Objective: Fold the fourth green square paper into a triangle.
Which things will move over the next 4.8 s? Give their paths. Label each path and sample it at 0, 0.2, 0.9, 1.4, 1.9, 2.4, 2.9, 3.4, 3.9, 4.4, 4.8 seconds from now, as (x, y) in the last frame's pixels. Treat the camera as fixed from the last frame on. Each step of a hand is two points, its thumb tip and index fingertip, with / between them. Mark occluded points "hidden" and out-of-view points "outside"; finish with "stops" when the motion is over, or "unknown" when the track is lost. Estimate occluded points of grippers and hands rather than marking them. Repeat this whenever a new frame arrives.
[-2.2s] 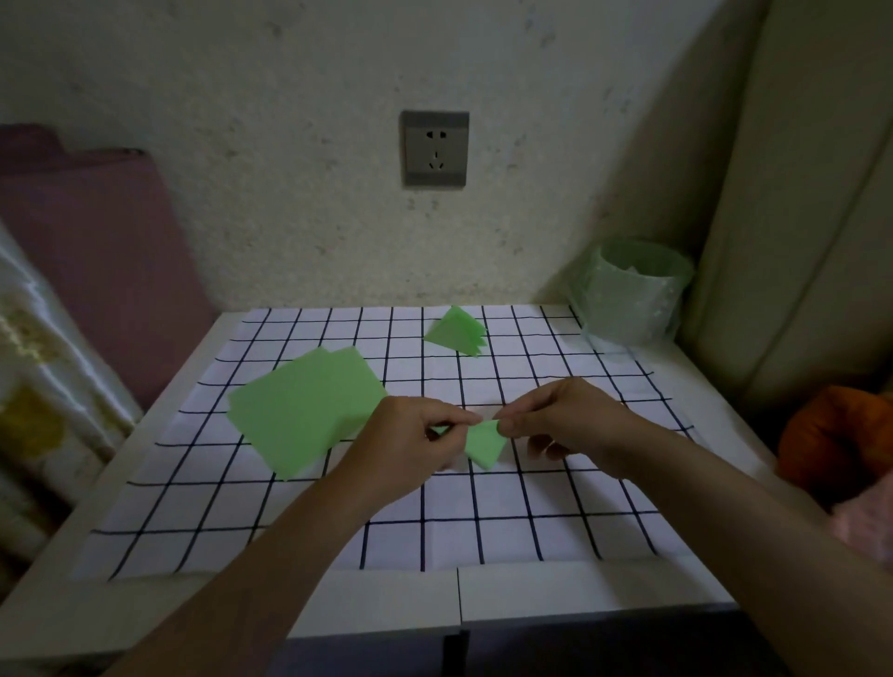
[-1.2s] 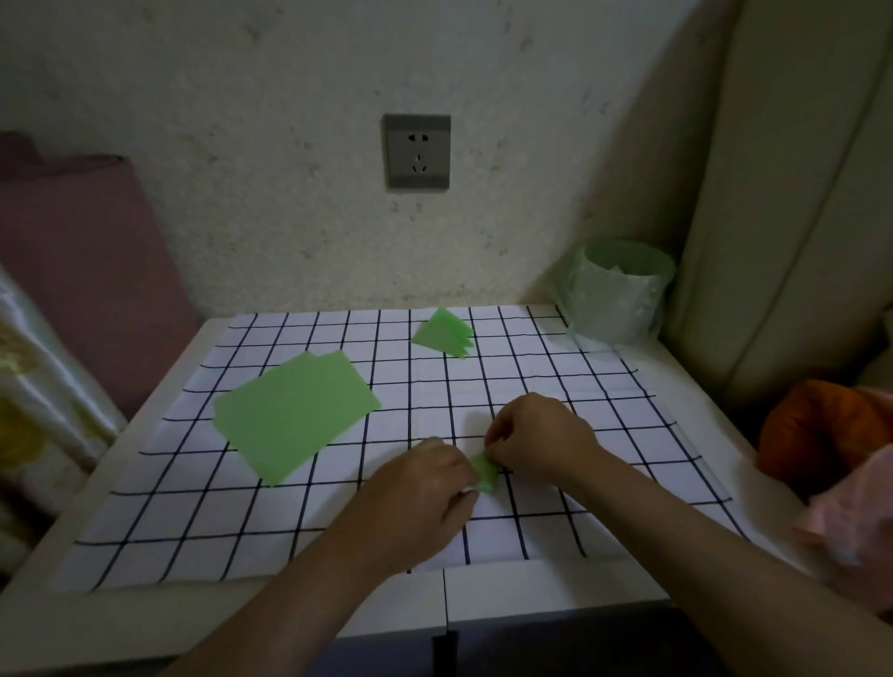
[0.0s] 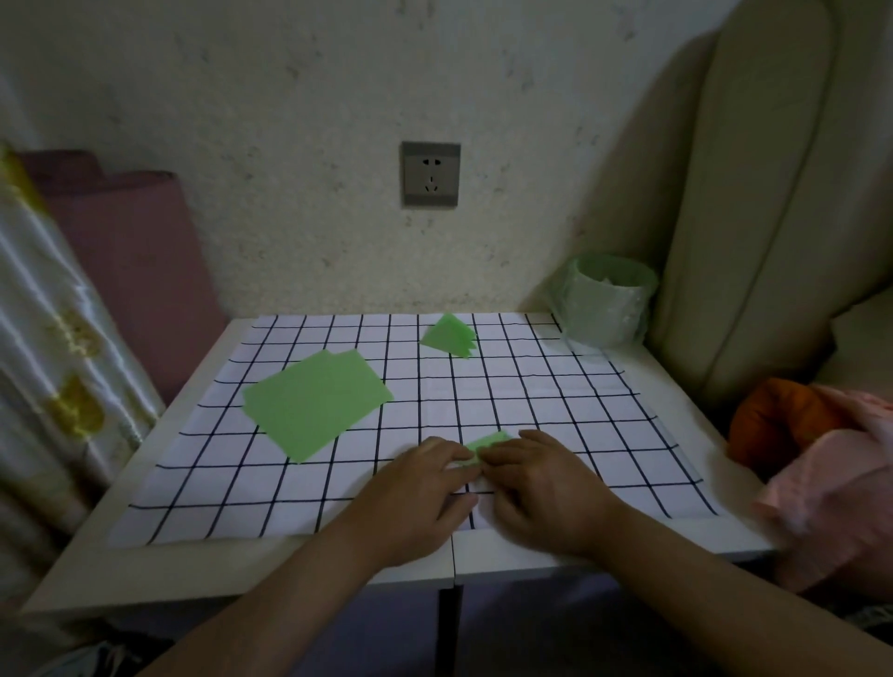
small folded green paper triangle: (487, 445) (473, 452) (473, 452) (471, 452) (481, 449) (474, 452) (474, 453) (471, 436) (461, 418) (461, 436) (459, 433)
left hand: (474, 490)/(484, 467) (454, 469)/(465, 466) (438, 458)/(440, 459) (464, 483)/(472, 466) (463, 486)/(480, 464) (429, 463)/(439, 454) (459, 462)/(467, 449) (458, 439)/(466, 430) (453, 436)/(450, 433) (446, 446)/(454, 438) (449, 451)/(454, 449)
right hand: (496, 494)/(488, 487) (488, 491)/(498, 496) (483, 478)/(496, 492) (481, 484)/(482, 485) (493, 475)/(501, 490) (493, 476)/(505, 493) (485, 469)/(483, 471) (477, 431)/(464, 423) (466, 424)/(470, 427) (466, 434)/(467, 410) (475, 459)/(460, 453)

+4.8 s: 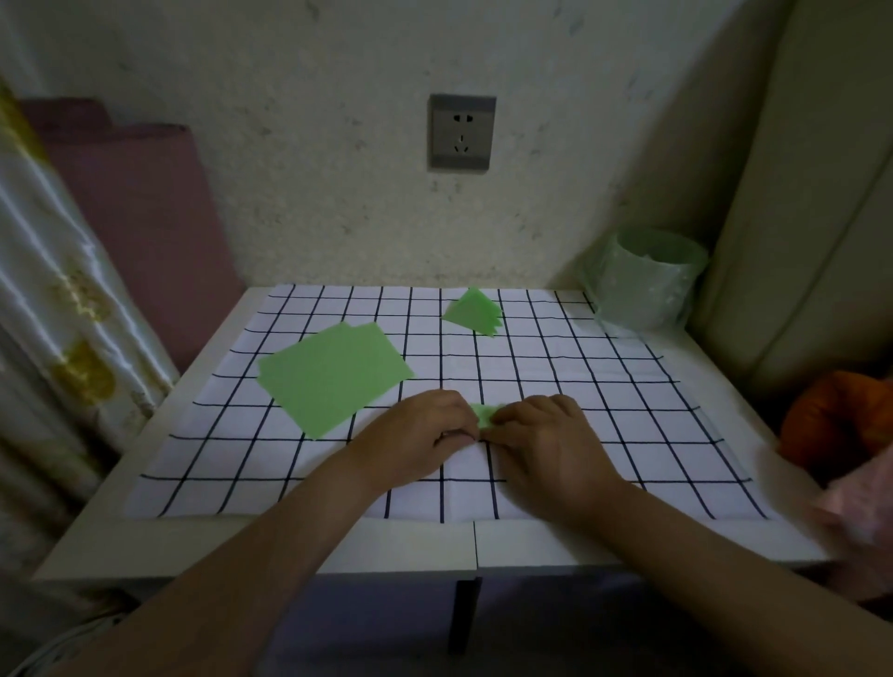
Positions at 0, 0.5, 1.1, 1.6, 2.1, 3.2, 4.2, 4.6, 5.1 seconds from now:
small folded green paper triangle: (484, 416) (491, 420) (492, 421) (483, 420) (481, 423) (478, 419) (488, 408) (500, 414) (505, 409)
left hand: (473, 435)/(478, 432) (473, 435)/(472, 436) (468, 428)/(501, 414) (457, 454)/(478, 439) (466, 412)/(465, 417) (476, 436)/(458, 404) (472, 415)/(472, 412) (483, 392)/(484, 398) (462, 398)/(464, 408)
right hand: (500, 444)/(484, 437) (511, 436)/(517, 453) (517, 445)/(498, 437) (516, 431)/(504, 417) (516, 425)/(506, 441) (516, 432)/(509, 443) (485, 414)/(494, 413) (489, 382)/(490, 393) (502, 377)/(509, 395)

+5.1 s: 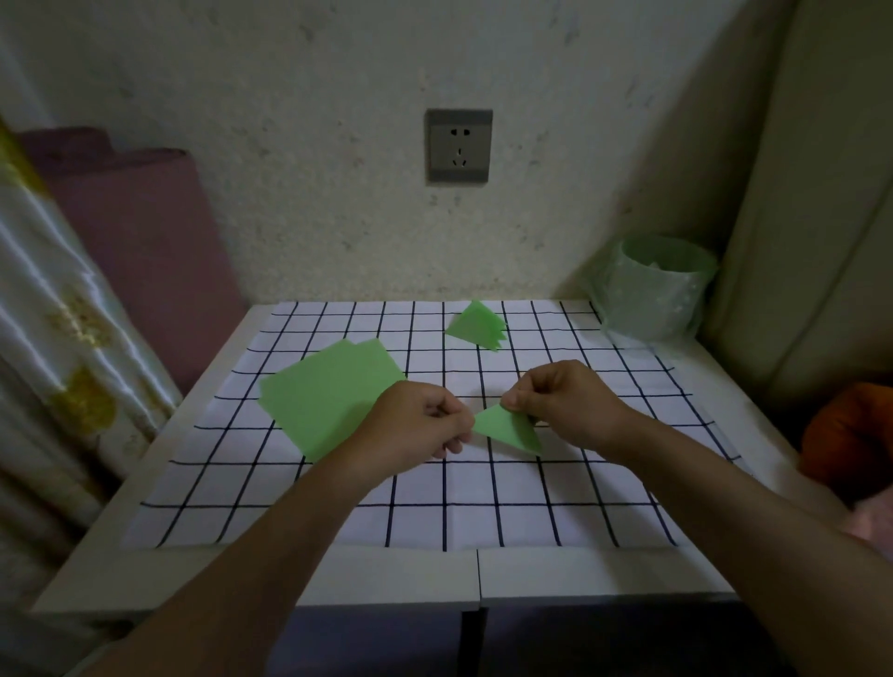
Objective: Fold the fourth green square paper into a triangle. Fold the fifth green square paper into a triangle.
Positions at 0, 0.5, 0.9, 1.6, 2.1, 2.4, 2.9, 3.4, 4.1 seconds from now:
small folded green paper triangle: (508, 429) (470, 386) (462, 352) (472, 335) (473, 327) stops
left hand: (464, 418)/(465, 428) (427, 383)/(430, 394) (433, 355)/(429, 327) (448, 339)/(447, 312) (448, 328)/(451, 306) (452, 328)/(451, 306) (453, 326)/(448, 304) (435, 349)/(430, 319) (447, 346)/(448, 318)
right hand: (504, 396)/(512, 414) (477, 387)/(475, 384) (487, 359)/(488, 363) (485, 344)/(501, 318) (486, 329)/(497, 309) (493, 326)/(500, 312) (487, 327)/(499, 307) (486, 338)/(504, 331) (490, 336)/(505, 320)

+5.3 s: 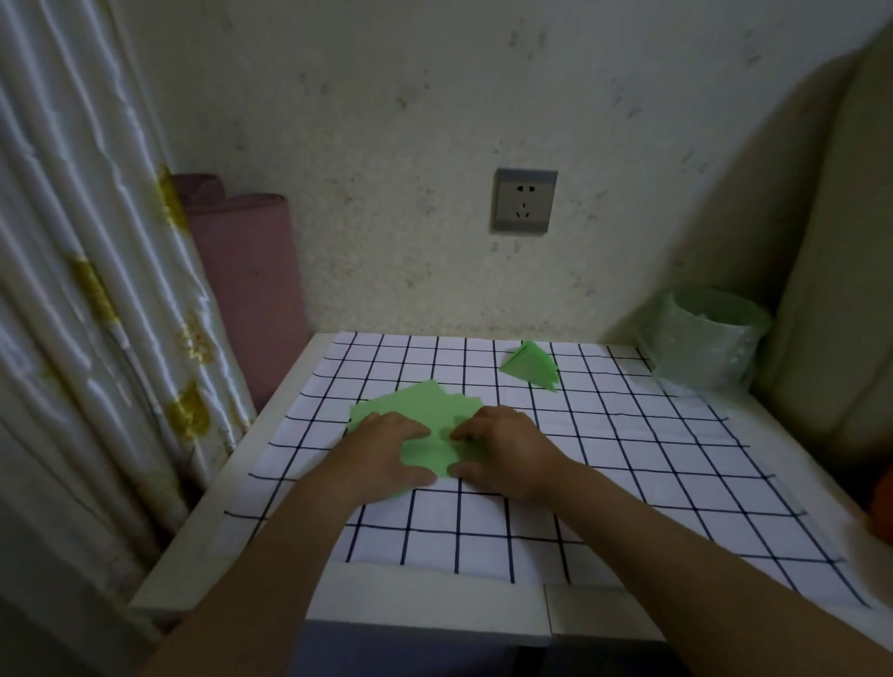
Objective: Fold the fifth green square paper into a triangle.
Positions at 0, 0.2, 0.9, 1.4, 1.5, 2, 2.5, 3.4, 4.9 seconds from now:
green square paper sheet: (433, 436) (438, 444) (518, 448) (545, 459) (554, 449) (553, 449) (550, 437) (571, 416) (573, 449)
left hand: (438, 475)/(429, 423) (427, 462)/(430, 435) (508, 467)/(510, 427) (528, 441)/(510, 420) (553, 471)/(538, 445) (542, 455)/(538, 429) (548, 457)/(511, 405) (549, 434)/(541, 412) (527, 458)/(537, 430)
right hand: (450, 470)/(451, 429) (457, 467)/(457, 423) (556, 463)/(540, 442) (604, 493)/(581, 487) (586, 488)/(575, 486) (568, 454)/(571, 457) (555, 454)/(563, 442) (591, 429)/(580, 405) (569, 425)/(580, 433)

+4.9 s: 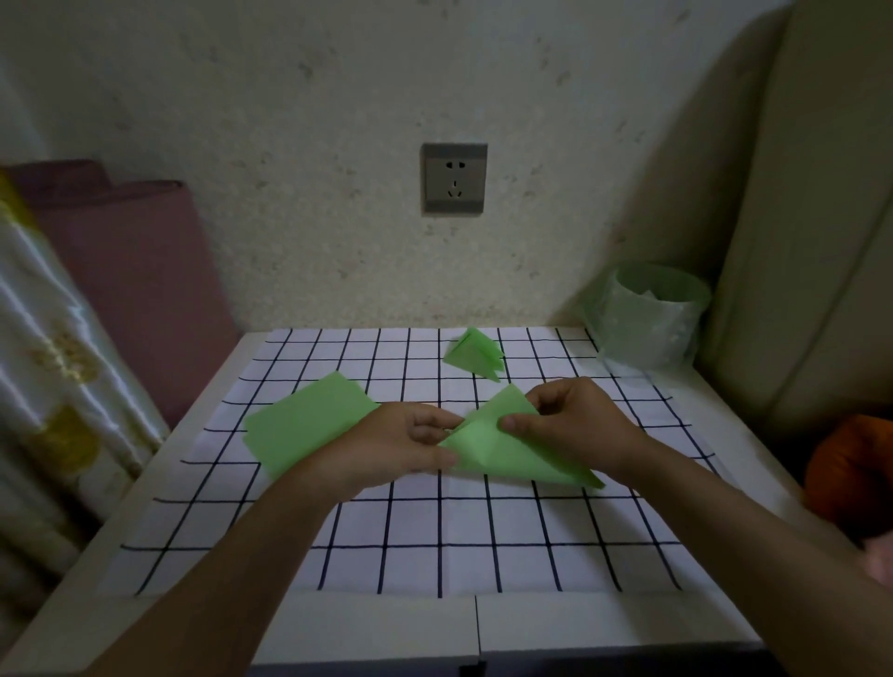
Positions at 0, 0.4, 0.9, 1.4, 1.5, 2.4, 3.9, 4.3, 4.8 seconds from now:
green square paper sheet: (508, 445) (494, 445) (492, 446) (491, 444) (491, 443) (491, 438) (488, 491) (484, 497) (492, 487)
left hand: (457, 459)/(469, 428) (468, 425)/(470, 430) (483, 416)/(484, 387) (481, 409)/(481, 384) (481, 408)/(481, 384) (477, 404)/(474, 376) (480, 463)/(490, 465) (486, 470)/(489, 462) (464, 566)/(489, 557)
right hand: (500, 421)/(512, 429) (498, 418)/(504, 425) (505, 411)/(494, 405) (506, 407)/(500, 402) (507, 405)/(500, 403) (506, 403)/(496, 399) (497, 448)/(510, 461) (489, 454)/(478, 454) (491, 458)/(488, 455)

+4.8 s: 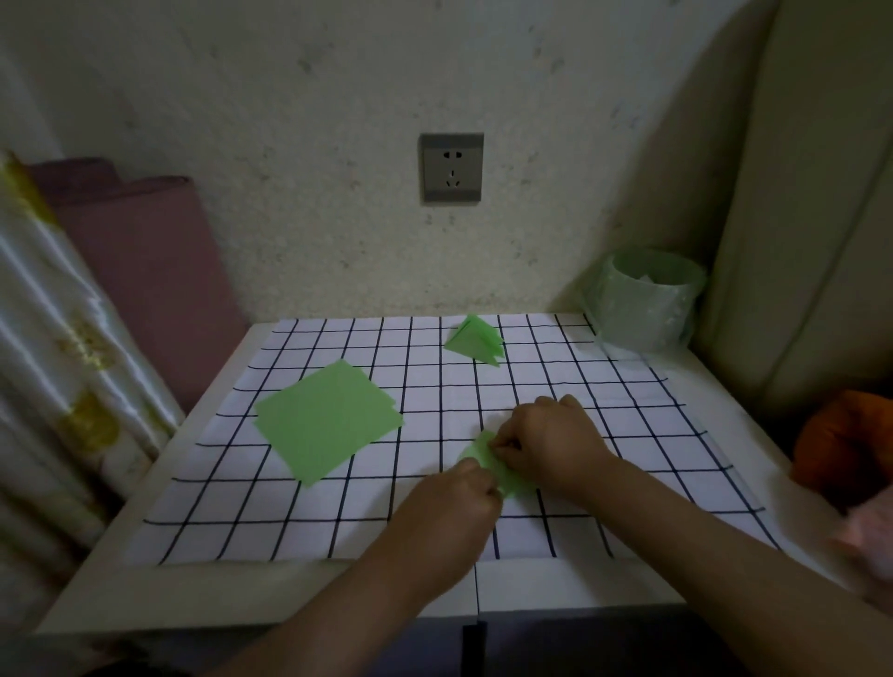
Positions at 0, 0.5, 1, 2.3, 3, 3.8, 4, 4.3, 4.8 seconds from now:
green square paper sheet: (491, 465) (483, 459) (509, 467) (487, 478) (481, 455) (494, 457) (490, 457) (481, 452) (468, 461)
left hand: (465, 538)/(488, 529) (477, 537)/(503, 521) (477, 540)/(499, 515) (414, 497)/(411, 502) (496, 509)/(482, 492) (523, 513)/(528, 461) (524, 510)/(527, 470) (497, 513)/(504, 478) (415, 506)/(413, 496)
right hand: (489, 437)/(487, 435) (508, 477)/(504, 465) (515, 525)/(519, 526) (527, 522)/(512, 507) (513, 492)/(487, 473) (566, 488)/(564, 476) (541, 503)/(541, 452) (521, 511)/(511, 465) (521, 500)/(516, 488)

